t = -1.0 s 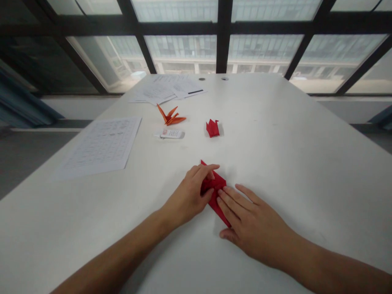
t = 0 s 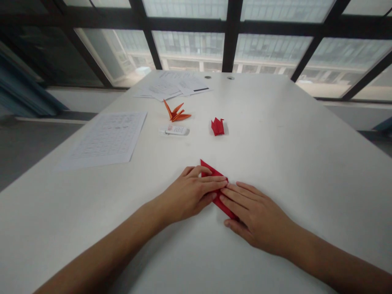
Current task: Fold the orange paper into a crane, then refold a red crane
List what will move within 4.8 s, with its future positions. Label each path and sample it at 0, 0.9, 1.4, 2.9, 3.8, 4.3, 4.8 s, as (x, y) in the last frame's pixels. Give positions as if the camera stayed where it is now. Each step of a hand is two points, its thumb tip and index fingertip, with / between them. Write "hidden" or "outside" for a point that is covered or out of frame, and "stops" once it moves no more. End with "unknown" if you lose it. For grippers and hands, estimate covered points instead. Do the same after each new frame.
large red origami paper: (219, 190) (226, 190) (227, 190) (226, 189) (224, 195) (218, 197) (212, 197)
left hand: (215, 194)/(229, 184) (215, 188)/(223, 180) (225, 215)/(227, 179) (209, 180)/(208, 179) (210, 181)/(213, 169) (204, 181)/(213, 178) (207, 179)/(210, 172)
right hand: (227, 220)/(218, 198) (246, 192)/(235, 177) (243, 185)/(242, 174) (243, 189)/(238, 173) (239, 192)/(232, 181) (236, 195)/(226, 194) (219, 214)/(217, 197)

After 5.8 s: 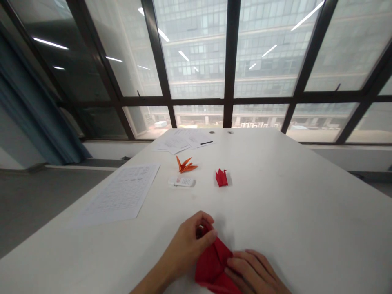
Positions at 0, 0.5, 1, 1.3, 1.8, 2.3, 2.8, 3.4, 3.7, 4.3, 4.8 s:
large red origami paper: (216, 264) (225, 266) (229, 268) (233, 267) (232, 266) (234, 266) (234, 266) (236, 259) (236, 266) (236, 253) (235, 252)
left hand: (214, 233)/(214, 229) (215, 230)/(216, 236) (215, 238)/(223, 244) (217, 287)/(231, 270) (219, 269)/(227, 274) (224, 252)/(227, 238) (227, 251)/(227, 233) (230, 250)/(230, 234) (233, 253)/(233, 246) (234, 252)/(234, 251) (230, 242)/(228, 255)

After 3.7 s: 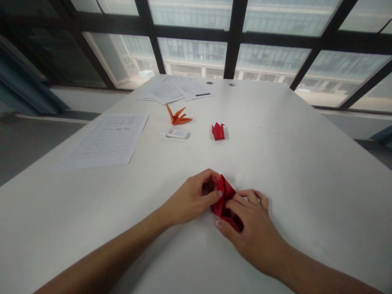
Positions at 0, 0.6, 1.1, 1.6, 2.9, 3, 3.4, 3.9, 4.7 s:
large red origami paper: (225, 201) (225, 192) (225, 191) (224, 193) (218, 196) (219, 195) (220, 196) (222, 198) (221, 191)
left hand: (223, 192)/(223, 188) (224, 191)/(224, 191) (221, 184)/(218, 194) (218, 181)/(215, 191) (213, 183)/(217, 180) (214, 183)/(216, 174) (218, 198)/(218, 169) (215, 203)/(225, 185) (210, 182)/(214, 183)
right hand: (218, 219)/(222, 217) (226, 204)/(224, 212) (222, 209)/(228, 217) (226, 207)/(232, 212) (227, 221)/(219, 214) (226, 220)/(220, 215) (231, 214)/(225, 213) (225, 230)/(222, 202) (241, 196)/(235, 191)

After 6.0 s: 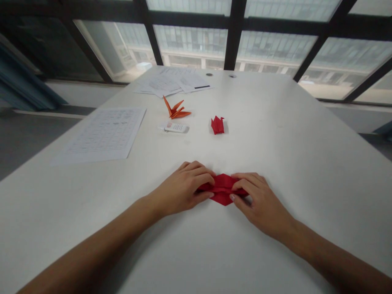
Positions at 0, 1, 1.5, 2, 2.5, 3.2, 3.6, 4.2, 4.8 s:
large red origami paper: (223, 189) (230, 181) (237, 179) (236, 183) (232, 187) (232, 186) (225, 183) (227, 208) (228, 207)
left hand: (213, 194)/(214, 189) (205, 179)/(223, 162) (244, 208)/(223, 172) (231, 192)/(226, 184) (228, 180)/(225, 187) (225, 178)/(226, 177) (220, 173)/(219, 171) (221, 190)/(226, 186) (217, 206)/(230, 195)
right hand: (236, 194)/(233, 193) (241, 187)/(240, 189) (238, 193)/(239, 189) (242, 183)/(237, 183) (237, 185)/(238, 190) (240, 180)/(241, 190) (244, 180)/(240, 181) (236, 201)/(231, 196) (237, 201)/(229, 192)

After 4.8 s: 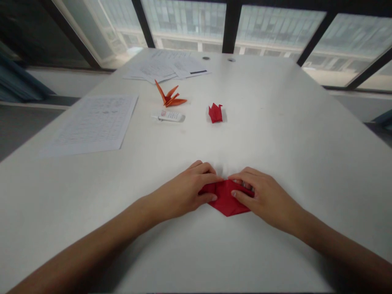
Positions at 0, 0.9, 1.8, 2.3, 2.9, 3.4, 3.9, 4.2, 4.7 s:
large red origami paper: (227, 197) (225, 209) (224, 210) (225, 210) (224, 209) (226, 208) (224, 204) (226, 203) (227, 203)
left hand: (215, 196)/(228, 185) (215, 195)/(222, 198) (213, 198)/(214, 206) (217, 203)/(215, 204) (210, 196)/(209, 201) (212, 205)/(208, 201) (217, 216)/(207, 205) (216, 212)/(212, 212) (221, 210)/(210, 215)
right hand: (236, 191)/(227, 182) (232, 199)/(225, 201) (238, 217)/(235, 225) (243, 212)/(235, 223) (241, 211)/(231, 212) (244, 209)/(250, 218) (230, 226)/(232, 219) (234, 218)/(231, 220) (233, 212)/(233, 220)

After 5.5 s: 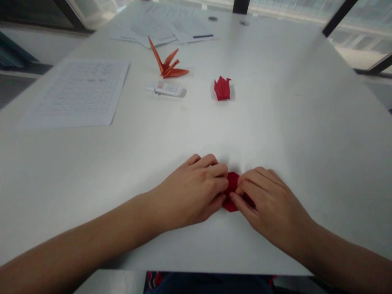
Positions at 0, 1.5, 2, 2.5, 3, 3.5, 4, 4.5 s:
large red origami paper: (232, 191) (233, 193) (227, 191) (224, 193) (224, 191) (230, 178) (234, 185) (234, 192)
left hand: (226, 195)/(217, 198) (215, 191)/(238, 174) (216, 190)/(223, 194) (218, 202)/(230, 190) (212, 197)/(222, 176) (222, 191)/(225, 177) (221, 177)/(228, 171) (223, 179)/(224, 181)
right hand: (235, 191)/(239, 199) (278, 216)/(256, 213) (235, 233)/(229, 197) (237, 214)/(227, 199) (239, 212)/(229, 199) (252, 190)/(235, 185) (244, 181)/(238, 181) (240, 180)/(235, 183)

